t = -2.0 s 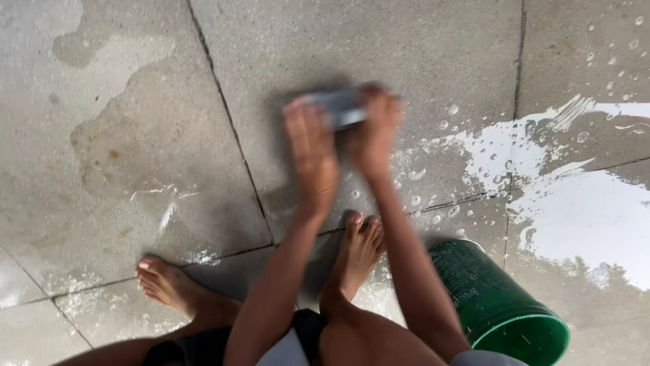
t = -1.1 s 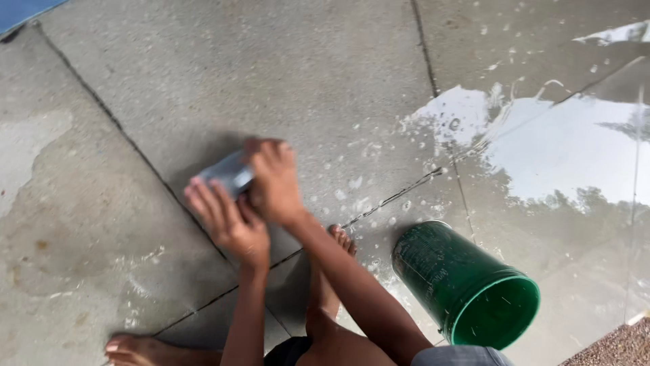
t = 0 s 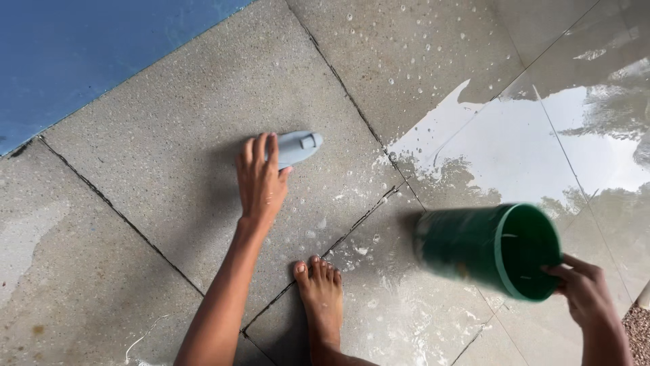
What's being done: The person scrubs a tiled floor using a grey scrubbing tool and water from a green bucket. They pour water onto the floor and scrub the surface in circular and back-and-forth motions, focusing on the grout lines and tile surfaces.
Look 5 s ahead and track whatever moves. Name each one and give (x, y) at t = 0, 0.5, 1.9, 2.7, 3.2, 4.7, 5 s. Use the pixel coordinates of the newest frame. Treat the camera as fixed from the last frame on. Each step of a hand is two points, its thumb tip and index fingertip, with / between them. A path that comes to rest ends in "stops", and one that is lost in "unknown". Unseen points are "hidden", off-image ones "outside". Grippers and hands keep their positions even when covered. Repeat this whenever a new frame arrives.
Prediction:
grey scrub brush: (288, 148) (207, 149) (162, 197) (140, 236) (129, 248) (131, 232) (141, 219)
green bucket: (490, 249) (480, 207) (480, 207) (480, 207) (385, 177) hidden hidden
left hand: (291, 174)/(273, 139) (215, 176)/(185, 147) (168, 219)/(154, 198) (115, 247)/(103, 244) (138, 269)/(111, 248) (154, 246)/(106, 224) (165, 233)/(113, 203)
right hand: (547, 275)/(550, 259) (566, 237)/(593, 237) (200, 198)/(178, 186) (320, 281)/(320, 266) (329, 224)/(317, 198) unknown

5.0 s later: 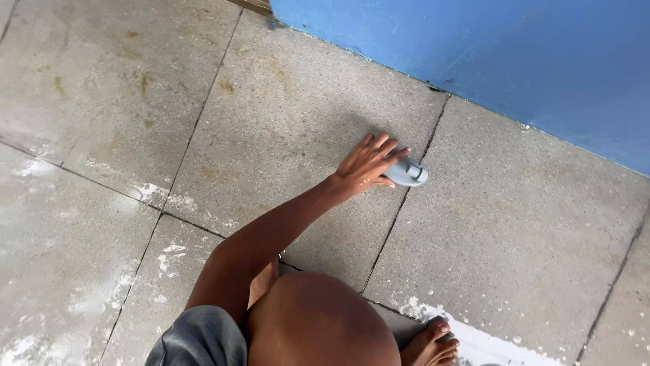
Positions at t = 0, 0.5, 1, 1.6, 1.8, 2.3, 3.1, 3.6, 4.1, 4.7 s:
grey scrub brush: (400, 171) (398, 167) (443, 100) (332, 55) (257, 43) (420, 113) (285, 83) (402, 152) (279, 82) (432, 115)
left hand: (392, 190)/(408, 149) (371, 177)/(395, 164) (368, 95)/(374, 86) (314, 74)/(320, 60) (253, 62)/(259, 28) (410, 104)/(415, 100) (280, 109)/(282, 84) (382, 157)/(392, 149) (276, 101)/(272, 81) (410, 127)/(430, 107)
right hand: (443, 332)/(454, 342) (396, 197)/(408, 162) (449, 122)/(460, 100) (334, 85)/(345, 59) (274, 57)/(272, 31) (433, 126)/(437, 116) (307, 93)/(303, 82) (413, 176)/(424, 165) (300, 93)/(307, 81) (449, 140)/(452, 135)

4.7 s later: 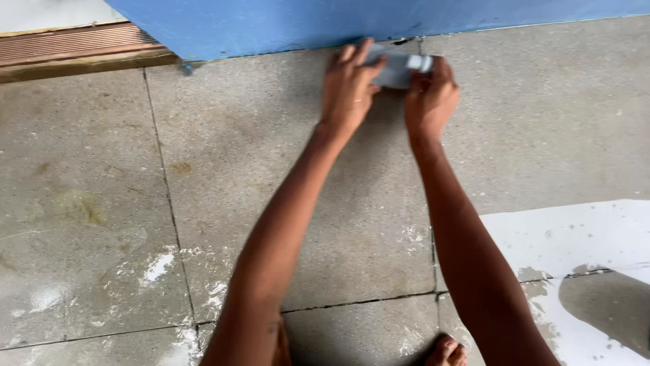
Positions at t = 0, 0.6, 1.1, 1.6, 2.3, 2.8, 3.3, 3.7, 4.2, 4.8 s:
grey scrub brush: (394, 69) (266, 115) (308, 106) (187, 110) (283, 110) (249, 142) (377, 144) (185, 208) (400, 162) (188, 236)
left hand: (376, 93)/(387, 61) (264, 138)/(256, 114) (293, 114)/(296, 89) (196, 134)/(186, 105) (280, 138)/(260, 107) (249, 165)/(230, 143) (361, 158)/(358, 134) (189, 232)/(165, 210) (378, 174)/(377, 155) (199, 256)/(175, 237)
right hand: (425, 86)/(427, 81) (299, 114)/(296, 99) (339, 121)/(337, 115) (216, 110)/(217, 95) (315, 111)/(309, 96) (280, 145)/(277, 127) (405, 157)/(410, 146) (225, 207)/(217, 188) (421, 171)/(421, 164) (221, 236)/(212, 225)

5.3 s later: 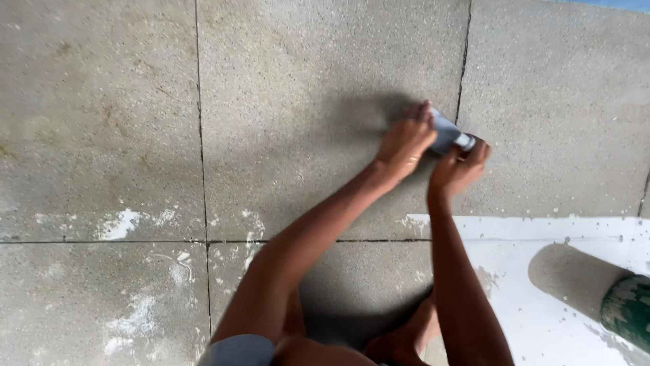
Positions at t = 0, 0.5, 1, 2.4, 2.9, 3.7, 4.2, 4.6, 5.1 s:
grey scrub brush: (445, 133) (222, 163) (439, 120) (367, 94) (238, 104) (356, 74) (268, 49) (455, 120) (234, 116)
left hand: (416, 141)/(428, 124) (225, 184)/(206, 163) (414, 134)/(423, 107) (354, 117)/(359, 81) (239, 135)/(224, 93) (344, 100)/(343, 56) (272, 79)/(254, 31) (434, 118)/(444, 113) (247, 142)/(225, 105)
right hand: (458, 158)/(464, 147) (254, 168)/(248, 155) (454, 141)/(458, 127) (385, 112)/(383, 98) (265, 114)/(250, 98) (371, 91)/(370, 72) (295, 51)/(281, 29) (466, 129)/(471, 115) (264, 120)/(254, 107)

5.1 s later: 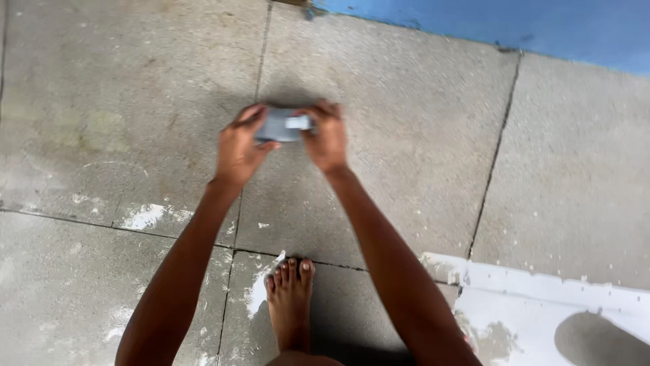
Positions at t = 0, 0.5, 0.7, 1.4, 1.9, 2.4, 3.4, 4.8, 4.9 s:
grey scrub brush: (282, 125) (463, 154) (473, 155) (351, 133) (473, 180) (292, 179) (287, 161) (329, 206) (371, 212)
left hand: (290, 150)/(277, 114) (441, 172)/(450, 138) (451, 173)/(470, 137) (352, 154)/(346, 123) (449, 201)/(461, 167) (291, 204)/(283, 170) (285, 188)/(278, 156) (319, 232)/(325, 191) (361, 239)/(370, 201)
right hand: (308, 133)/(302, 119) (474, 168)/(473, 152) (484, 173)/(487, 154) (370, 135)/(366, 116) (481, 199)/(483, 178) (319, 190)/(309, 175) (313, 177)/(308, 161) (344, 233)/(342, 215) (385, 239)/(385, 223)

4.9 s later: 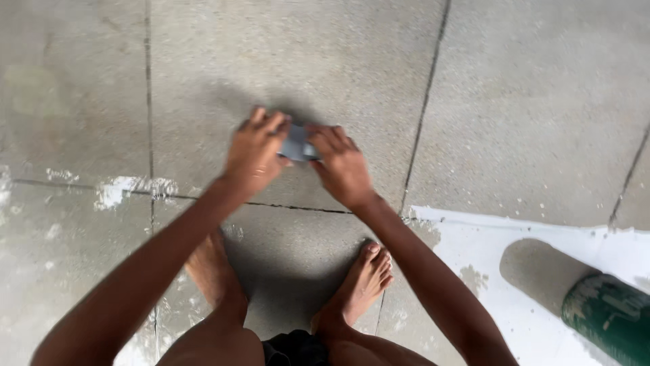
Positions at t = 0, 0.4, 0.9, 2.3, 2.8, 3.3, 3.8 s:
grey scrub brush: (295, 142) (374, 152) (228, 162) (252, 168) (385, 199) (193, 175) (393, 193)
left hand: (289, 173)/(292, 130) (352, 175)/(366, 146) (202, 138)/(200, 133) (251, 183)/(250, 167) (364, 201)/(371, 189) (199, 198)/(188, 169) (372, 202)/(375, 194)
right hand: (312, 171)/(308, 152) (379, 183)/(383, 166) (251, 183)/(251, 165) (258, 190)/(260, 171) (376, 216)/(389, 198) (200, 194)/(202, 174) (380, 210)/(398, 196)

